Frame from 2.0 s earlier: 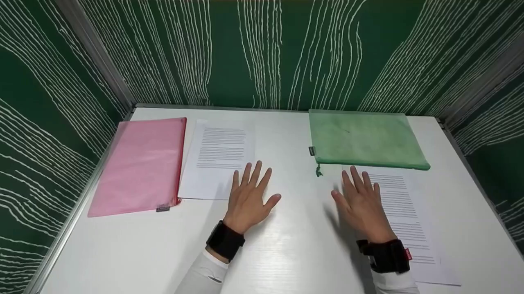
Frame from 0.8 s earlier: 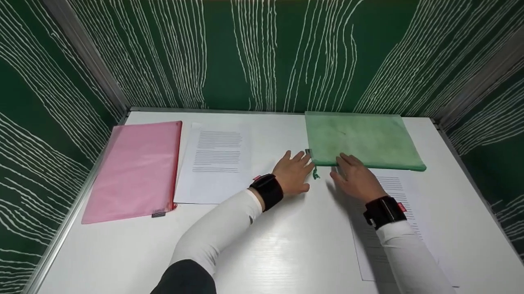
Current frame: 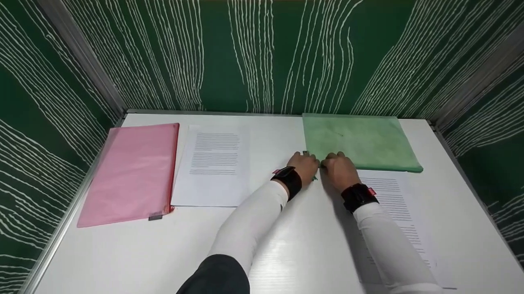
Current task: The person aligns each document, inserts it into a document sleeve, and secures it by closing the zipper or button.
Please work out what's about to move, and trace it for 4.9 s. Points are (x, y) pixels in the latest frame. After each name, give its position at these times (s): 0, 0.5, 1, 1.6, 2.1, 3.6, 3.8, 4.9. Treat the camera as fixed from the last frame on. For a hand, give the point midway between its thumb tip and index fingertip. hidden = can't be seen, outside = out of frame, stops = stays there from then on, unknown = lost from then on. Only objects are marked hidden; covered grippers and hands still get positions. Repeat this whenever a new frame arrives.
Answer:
green mesh zipper document sleeve: (359, 143) (358, 142) (352, 142) (325, 140) (281, 152) (275, 171) stops
left hand: (322, 168) (322, 167) (323, 159) (316, 154) (310, 171) (297, 196) (297, 197) (301, 201)
right hand: (336, 165) (337, 165) (337, 156) (328, 152) (317, 171) (299, 206) (299, 206) (305, 204)

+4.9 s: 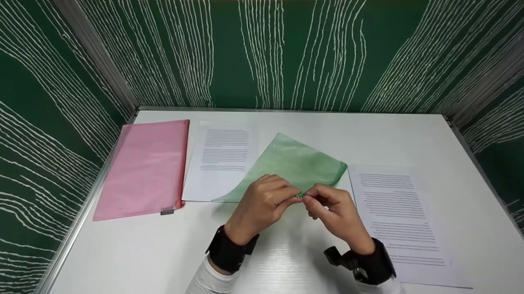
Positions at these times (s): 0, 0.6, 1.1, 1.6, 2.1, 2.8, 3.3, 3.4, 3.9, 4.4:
left hand: (312, 197) (307, 193) (302, 188) (300, 185) (298, 183) (293, 179) (292, 179) (291, 177) stops
right hand: (316, 201) (318, 197) (318, 196) (319, 194) (320, 192) (320, 191) (322, 191) stops

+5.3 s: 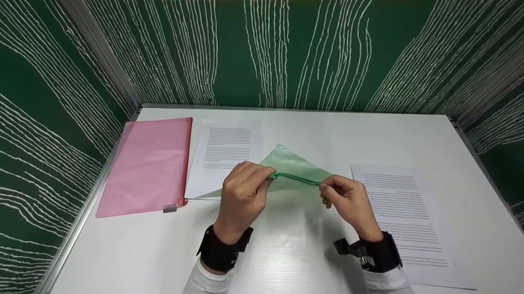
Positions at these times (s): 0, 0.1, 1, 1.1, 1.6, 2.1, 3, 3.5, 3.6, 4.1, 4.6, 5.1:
left hand: (285, 171) (286, 172) (283, 170) (282, 170) (283, 171) (281, 170) (276, 167) (276, 167) (276, 168) (273, 165) stops
right hand: (331, 187) (332, 187) (335, 185) (335, 186) (337, 185) (339, 185) (340, 185) stops

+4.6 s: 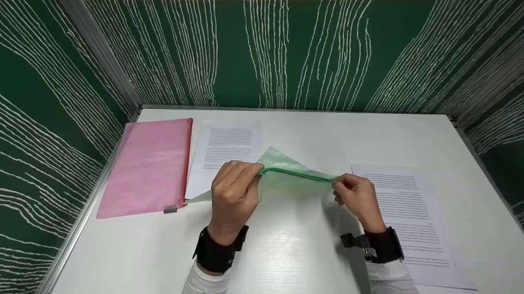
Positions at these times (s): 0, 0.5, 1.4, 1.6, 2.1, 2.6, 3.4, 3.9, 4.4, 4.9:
left hand: (272, 166) (270, 165) (267, 164) (266, 163) (265, 163) (263, 164) (259, 162) stops
right hand: (344, 183) (344, 183) (346, 183) (346, 183) (348, 183) (349, 183) (350, 183) (352, 183) stops

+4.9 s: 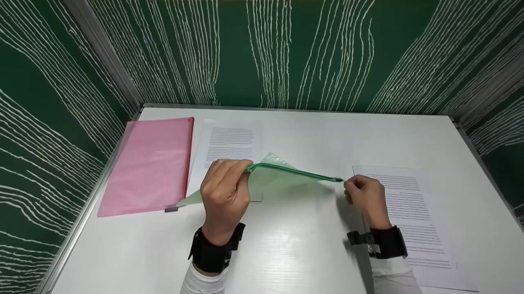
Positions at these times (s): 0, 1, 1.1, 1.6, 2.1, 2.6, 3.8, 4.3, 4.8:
green mesh zipper document sleeve: (269, 174) (270, 175) (270, 176) (272, 178) (274, 180) (277, 181) (318, 159) (332, 149) (324, 157)
left hand: (259, 163) (263, 163) (265, 164) (270, 165) (279, 170) (294, 177) (261, 149) (284, 175) (278, 174)
right hand: (356, 184) (358, 183) (358, 183) (359, 183) (350, 177) (325, 192) (379, 166) (390, 159) (380, 162)

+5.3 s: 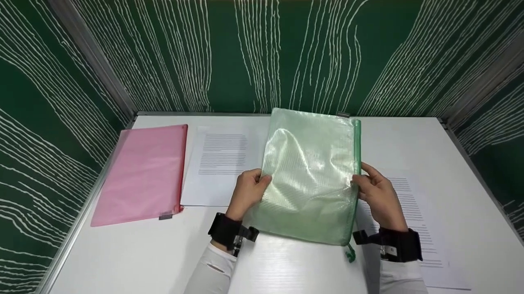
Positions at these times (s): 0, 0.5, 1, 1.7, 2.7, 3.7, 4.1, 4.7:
left hand: (274, 179) (276, 177) (278, 173) (285, 178) (379, 213) (383, 212) (387, 215) (387, 215)
right hand: (366, 166) (363, 171) (359, 175) (359, 177) (435, 200) stops

